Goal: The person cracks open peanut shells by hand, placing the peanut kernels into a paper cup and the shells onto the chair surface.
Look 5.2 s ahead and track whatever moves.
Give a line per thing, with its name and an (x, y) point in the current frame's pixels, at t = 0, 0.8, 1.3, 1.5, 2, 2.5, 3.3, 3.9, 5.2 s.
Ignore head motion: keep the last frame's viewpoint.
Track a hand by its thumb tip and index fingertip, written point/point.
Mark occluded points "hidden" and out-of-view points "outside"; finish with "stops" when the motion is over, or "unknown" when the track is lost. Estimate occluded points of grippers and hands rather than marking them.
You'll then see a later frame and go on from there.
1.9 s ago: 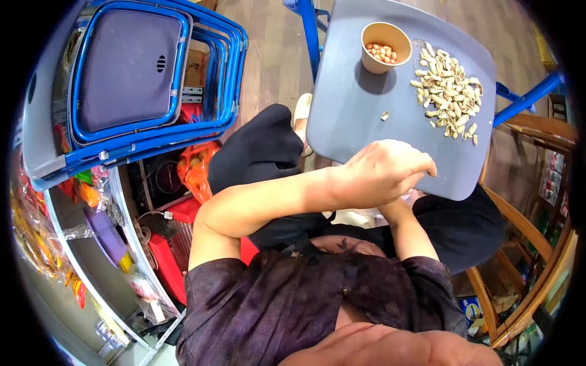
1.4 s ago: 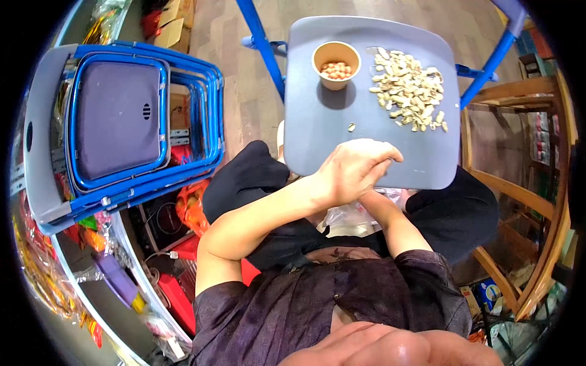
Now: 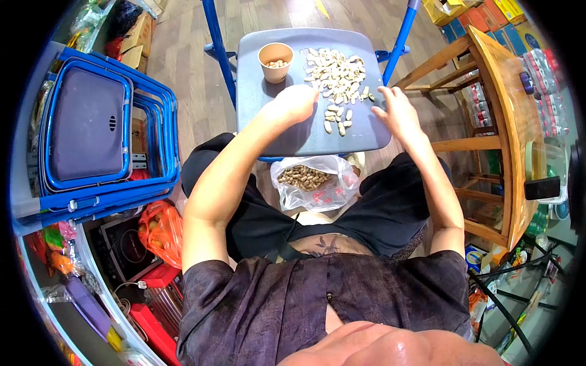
pile of empty peanut shells: (337, 76) (328, 66) (333, 65) (329, 59) stops
peanut in shell: (340, 112) (340, 112) (340, 112) (340, 112) (339, 103) (331, 74) (334, 59) (341, 59) (338, 72)
left hand: (309, 104)/(312, 100) (311, 90)/(318, 92) (327, 63)/(319, 70) (323, 68)/(317, 75) (326, 79)/(330, 73) (323, 77)/(327, 74) (327, 64)/(327, 62) (343, 63)/(343, 53) (336, 77)/(338, 63)
right hand: (376, 110)/(382, 90) (354, 83)/(361, 69) (373, 81)/(372, 82) (381, 88)/(376, 84) (339, 99)/(346, 99) (337, 81)/(343, 79) (344, 57)/(342, 71) (348, 55)/(347, 72) (342, 70)/(339, 86)

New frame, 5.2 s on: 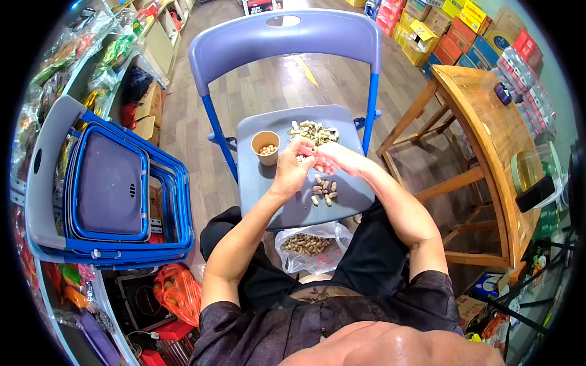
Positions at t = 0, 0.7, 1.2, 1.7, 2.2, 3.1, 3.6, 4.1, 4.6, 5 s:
peanut in shell: (314, 154) (316, 154) (317, 153) (315, 151) (308, 157) (310, 161) (314, 157) (311, 159) (303, 160) (320, 152)
left hand: (313, 159)/(312, 147) (314, 158)/(309, 137) (317, 158)/(313, 139) (314, 157)/(305, 130) (309, 163)/(306, 137) (306, 156)/(303, 144) (314, 163)/(314, 153) (313, 158)/(314, 155) (309, 165)/(308, 155) (300, 157)/(304, 153)

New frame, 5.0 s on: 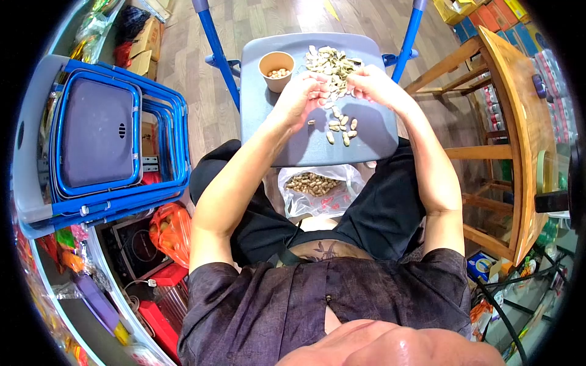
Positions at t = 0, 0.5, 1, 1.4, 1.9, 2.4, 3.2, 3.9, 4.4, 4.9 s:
small peanut shell piece: (311, 123) (311, 123) (316, 126) (333, 99) hidden hidden hidden hidden hidden hidden
peanut in shell: (353, 124) (353, 124) (353, 124) (353, 121) (352, 118) (349, 96) (348, 91) (348, 93) (350, 97) (352, 100)
left hand: (320, 83)/(325, 80) (314, 72)/(322, 85) (311, 123)/(313, 129) (322, 103)/(330, 102) (320, 107)/(325, 106) (337, 99)/(339, 95) (340, 92)/(341, 87) (346, 100)/(345, 95) (348, 103)/(351, 105) (347, 105)/(348, 106)
right hand: (347, 82)/(349, 93) (362, 106)/(365, 109) (358, 130)/(361, 122) (361, 126)/(361, 119) (357, 123)/(361, 120) (360, 96)/(352, 107) (358, 89)/(352, 103) (354, 85)/(350, 107) (353, 91)/(353, 114) (357, 95)/(354, 114)

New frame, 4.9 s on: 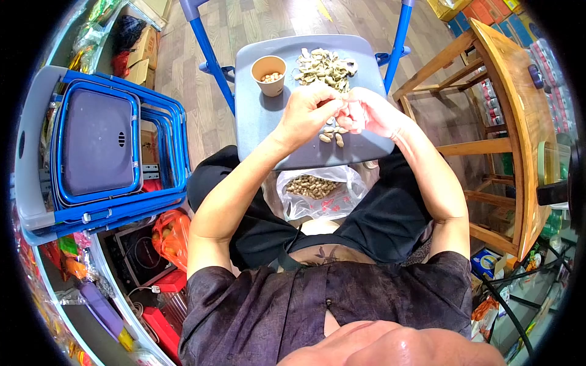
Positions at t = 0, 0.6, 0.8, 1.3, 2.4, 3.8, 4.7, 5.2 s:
peanut in shell: (343, 100) (342, 103) (339, 108) (332, 98) (324, 85) (319, 88) (322, 93) (345, 79)
left hand: (338, 105)/(340, 106) (338, 110)/(340, 110) (338, 115)/(339, 118) (330, 98)/(336, 106) (316, 79)/(321, 88) (313, 89)/(321, 88) (317, 98)/(325, 90) (285, 76)/(302, 68)
right hand: (347, 95)/(345, 114) (343, 98)/(341, 119) (339, 109)/(343, 120) (330, 103)/(329, 114) (331, 83)/(326, 97) (324, 89)/(320, 97) (328, 98)/(326, 102) (346, 83)/(344, 78)

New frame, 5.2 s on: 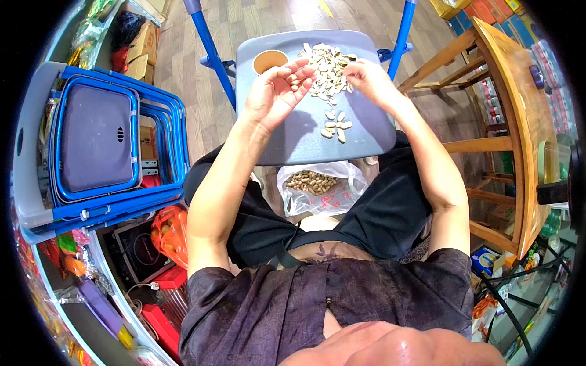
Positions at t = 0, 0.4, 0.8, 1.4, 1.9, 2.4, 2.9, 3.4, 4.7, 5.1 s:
peanut in shell: (341, 116) (341, 116) (341, 116) (343, 113) (341, 82) (337, 78) (338, 75) (337, 78) (332, 85) (336, 86)
left hand: (288, 70)/(305, 62) (287, 72)/(302, 66) (288, 75)/(300, 70) (306, 80)/(318, 77) (312, 89)/(317, 81) (320, 76)/(328, 80) (330, 77)/(335, 75) (332, 79)/(335, 73) (331, 86)/(328, 70) (335, 86)/(333, 72)
right hand: (348, 78)/(346, 73) (335, 95)/(332, 87) (340, 82)/(339, 75) (347, 118)/(342, 112) (347, 76)/(345, 88) (351, 76)/(344, 83) (345, 77)/(335, 78) (342, 79)/(333, 85) (335, 86)/(328, 98) (337, 87)/(330, 99)

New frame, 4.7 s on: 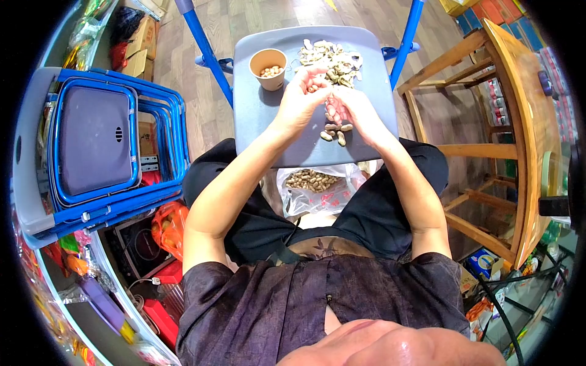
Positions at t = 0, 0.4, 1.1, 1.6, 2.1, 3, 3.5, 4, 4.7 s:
peanut in shell: (331, 90) (336, 91) (340, 100) (338, 99) (334, 93) (330, 88) (348, 80) hidden hidden
peanut in shell: (346, 128) (346, 128) (346, 128) (346, 128) (346, 128) (346, 128) (346, 128) (346, 128) (348, 105)
left hand: (330, 90)/(328, 71) (335, 89)/(333, 74) (341, 105)/(346, 90) (335, 101)/(339, 91) (329, 90)/(329, 76) (326, 84)/(329, 75) (320, 84)/(328, 78) (301, 82)/(311, 72) (333, 102)/(336, 90)
right hand: (336, 89)/(328, 102) (338, 90)/(330, 102) (342, 96)/(334, 111) (337, 99)/(334, 113) (344, 90)/(330, 103) (338, 85)/(333, 96) (349, 78)/(345, 88) (354, 132)/(354, 122) (356, 107)/(346, 113)

